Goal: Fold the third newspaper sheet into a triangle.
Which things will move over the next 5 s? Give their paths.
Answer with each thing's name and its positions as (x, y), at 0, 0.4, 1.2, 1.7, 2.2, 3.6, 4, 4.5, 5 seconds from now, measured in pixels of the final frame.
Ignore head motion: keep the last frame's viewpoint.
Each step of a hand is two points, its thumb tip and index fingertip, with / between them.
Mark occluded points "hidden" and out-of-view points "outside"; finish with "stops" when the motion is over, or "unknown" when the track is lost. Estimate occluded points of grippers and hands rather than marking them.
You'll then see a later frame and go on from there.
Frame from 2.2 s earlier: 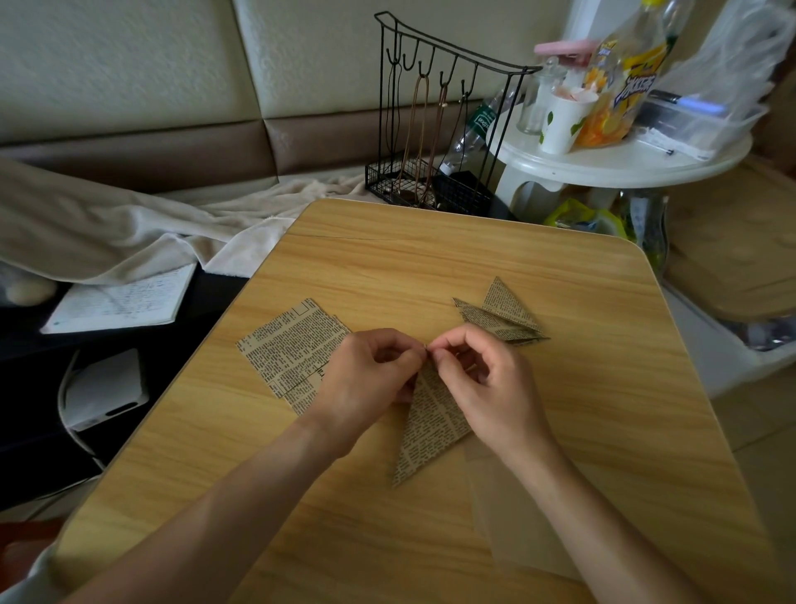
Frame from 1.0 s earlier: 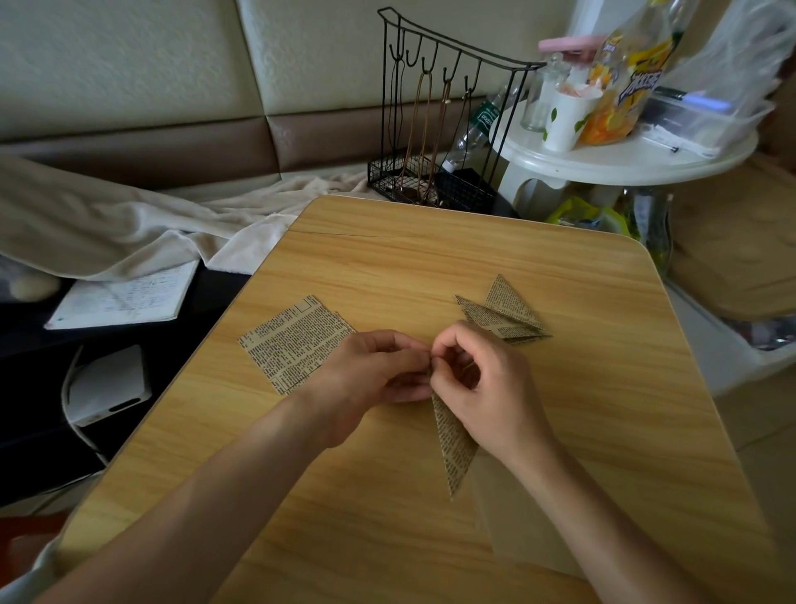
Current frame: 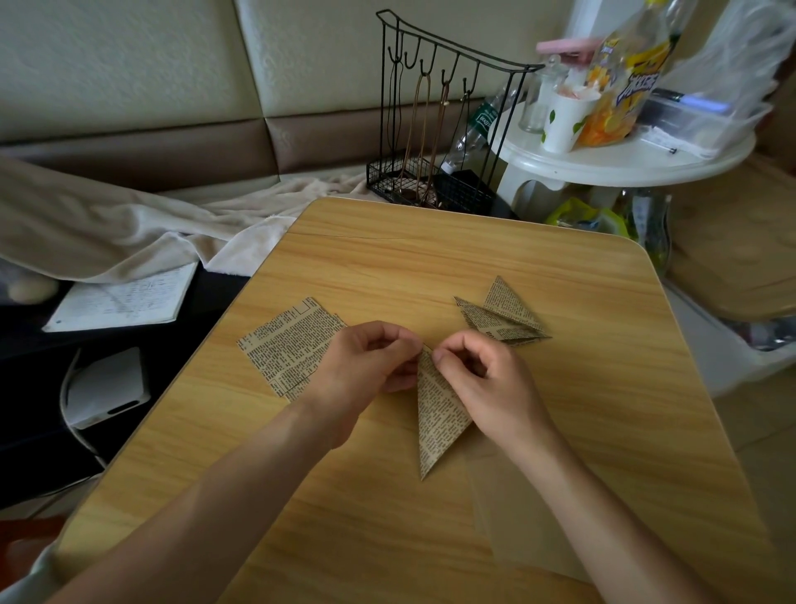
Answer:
newspaper-print sheet folded into a triangle: (439, 413) (429, 389) (451, 372) (442, 377) (448, 398) (436, 390) (423, 371) (421, 364) (426, 364)
left hand: (419, 342)/(419, 348) (395, 325)/(402, 334) (406, 336)/(400, 339) (401, 330)/(407, 334) (433, 353)/(429, 357) (407, 357)/(416, 347) (407, 352)/(414, 350) (403, 362)/(412, 350) (410, 332)/(394, 312)
right hand: (433, 351)/(432, 365) (417, 362)/(427, 355) (466, 335)/(441, 335) (446, 342)/(439, 348) (438, 345)/(436, 355) (451, 359)/(460, 365) (445, 374)/(438, 369) (432, 374)/(444, 374) (452, 341)/(448, 344)

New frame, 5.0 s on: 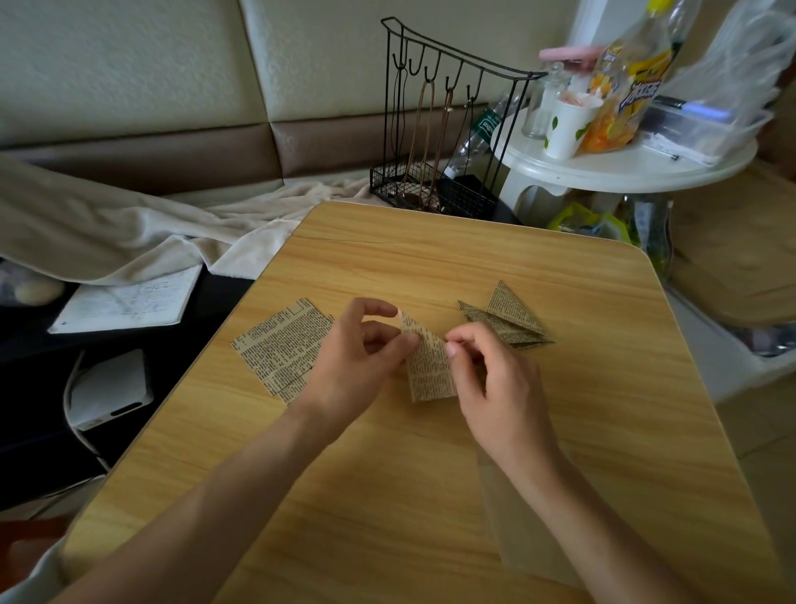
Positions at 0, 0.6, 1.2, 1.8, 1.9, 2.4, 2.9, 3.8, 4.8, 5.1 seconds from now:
newspaper-print sheet folded into a triangle: (429, 369) (424, 390) (424, 381) (428, 372) (428, 373) (432, 378) (438, 373) (434, 377) (428, 374) (435, 373)
left hand: (413, 336)/(397, 316) (409, 364)/(408, 342) (420, 381)/(415, 333) (420, 366)/(411, 319) (420, 366)/(410, 318) (416, 387)/(417, 354) (423, 386)/(414, 343) (423, 381)/(427, 337) (423, 386)/(414, 342) (423, 388)/(411, 341)
right hand: (455, 346)/(451, 348) (447, 375)/(443, 372) (456, 388)/(425, 349) (467, 390)/(452, 365) (474, 395)/(457, 367) (466, 393)/(442, 363) (492, 393)/(475, 373) (463, 386)/(449, 368) (457, 385)/(447, 369) (474, 392)/(465, 374)

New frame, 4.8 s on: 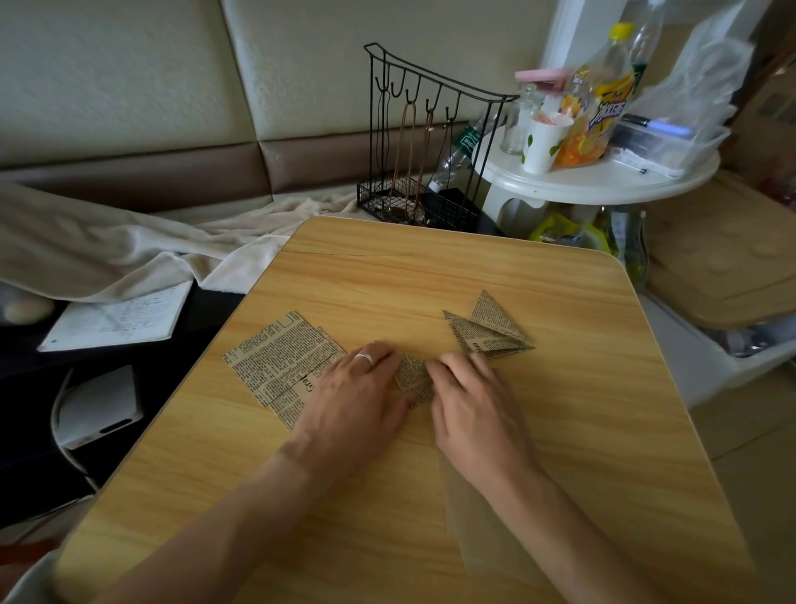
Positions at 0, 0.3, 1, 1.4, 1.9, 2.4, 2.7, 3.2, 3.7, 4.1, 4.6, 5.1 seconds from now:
newspaper-print sheet folded into a triangle: (414, 381) (421, 380) (410, 379) (423, 384) (422, 381) (418, 377) (421, 377) (419, 401) (418, 401) (412, 397) (411, 384) (409, 375)
left hand: (409, 392)/(400, 351) (409, 395)/(398, 350) (416, 410)/(419, 355) (416, 412)/(418, 357) (419, 410)/(419, 355) (398, 355)/(375, 323) (399, 356)/(393, 350) (390, 392)/(394, 364) (412, 426)/(416, 361) (412, 423)/(416, 354) (409, 410)/(411, 347) (383, 379)/(400, 339)
right hand: (441, 391)/(433, 376) (458, 397)/(450, 381) (430, 390)/(429, 367) (449, 391)/(447, 375) (439, 382)/(456, 376) (429, 369)/(437, 364) (437, 370)/(443, 363) (444, 388)/(447, 375) (416, 408)/(424, 353) (413, 408)/(420, 351) (415, 404)/(406, 387) (411, 406)/(407, 399)

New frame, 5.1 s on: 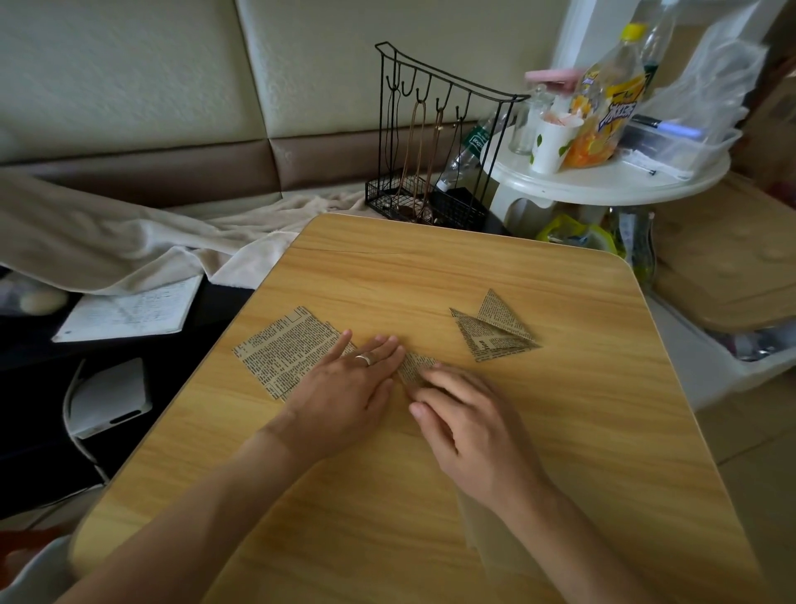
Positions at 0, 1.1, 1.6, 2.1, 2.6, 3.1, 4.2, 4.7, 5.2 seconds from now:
newspaper-print sheet folded into a triangle: (417, 371) (423, 369) (432, 353) (427, 366) (425, 361) (424, 361) (426, 367) (427, 378) (427, 384)
left hand: (391, 374)/(408, 335) (382, 352)/(398, 348) (379, 396)/(403, 383) (383, 399)/(401, 392) (370, 398)/(391, 396) (367, 433)/(385, 394) (357, 428)/(384, 396) (363, 425)/(378, 385) (373, 428)/(384, 388)
right hand: (418, 401)/(414, 394) (433, 405)/(432, 403) (432, 400)/(427, 391) (461, 409)/(456, 405) (448, 406)/(434, 398) (417, 417)/(408, 408) (466, 421)/(453, 396) (422, 402)/(423, 400) (404, 398)/(410, 390)

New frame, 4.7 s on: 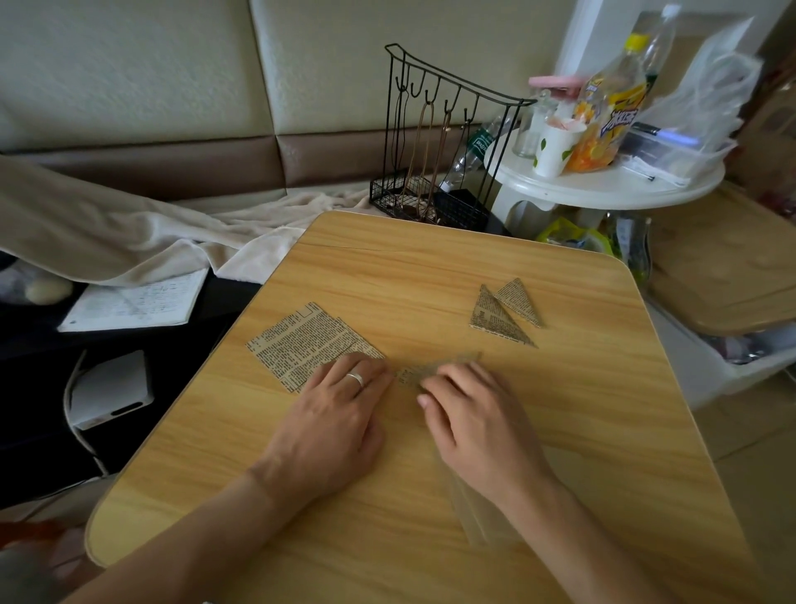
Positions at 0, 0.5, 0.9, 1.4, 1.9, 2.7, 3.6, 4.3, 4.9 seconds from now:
newspaper-print sheet folded into a triangle: (435, 371) (435, 377) (442, 374) (447, 383) (442, 375) (450, 381) (450, 381) (431, 380) (438, 379)
left hand: (373, 415)/(387, 377) (382, 418)/(392, 380) (378, 420)/(394, 381) (378, 420)/(392, 384) (383, 414)/(390, 378) (385, 407)/(391, 380) (381, 410)/(393, 379) (381, 410)/(391, 379) (395, 413)/(401, 377)
right hand: (430, 393)/(430, 393) (413, 390)/(417, 383) (427, 385)/(428, 379) (482, 379)/(491, 375) (423, 390)/(417, 375) (485, 379)/(492, 366) (491, 379)/(489, 366) (450, 386)/(451, 373) (444, 402)/(439, 383)

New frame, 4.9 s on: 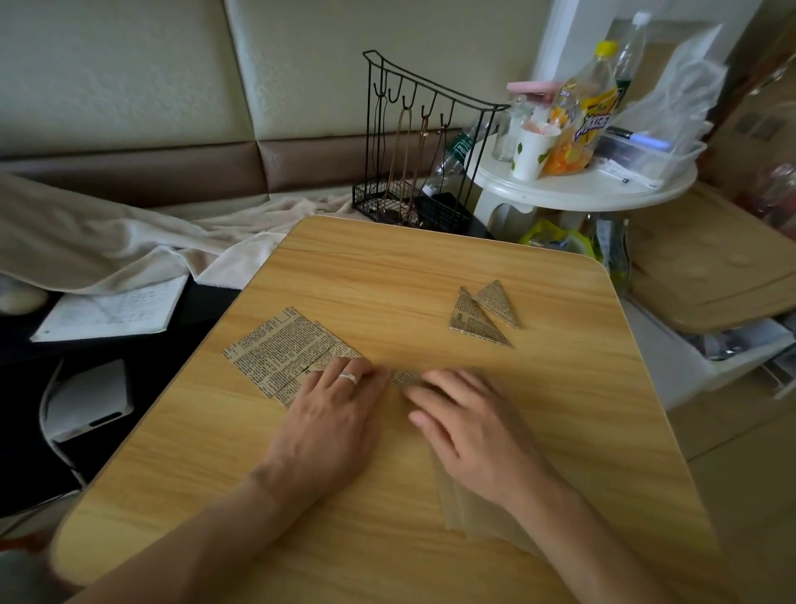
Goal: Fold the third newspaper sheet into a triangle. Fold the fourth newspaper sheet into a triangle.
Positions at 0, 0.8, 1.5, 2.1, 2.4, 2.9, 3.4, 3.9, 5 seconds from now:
newspaper-print sheet folded into a triangle: (413, 381) (481, 337) (468, 345) stops
square newspaper-print sheet: (275, 351) (286, 338) (336, 359) (370, 360) (374, 364) (383, 355) (372, 378) (376, 409) (396, 370)
left hand: (371, 416)/(379, 381) (352, 382)/(350, 346) (347, 390)/(335, 344) (346, 392)/(354, 375) (361, 389)/(368, 381) (346, 352)/(352, 361) (351, 351)/(361, 363) (398, 355)/(388, 378) (403, 356)/(400, 373)
right hand: (420, 405)/(416, 386) (441, 367)/(446, 358) (372, 400)/(364, 372) (412, 374)/(405, 373) (394, 384)/(395, 378) (412, 358)/(422, 380) (402, 378)/(394, 343) (385, 387)/(387, 347) (383, 390)/(399, 364)

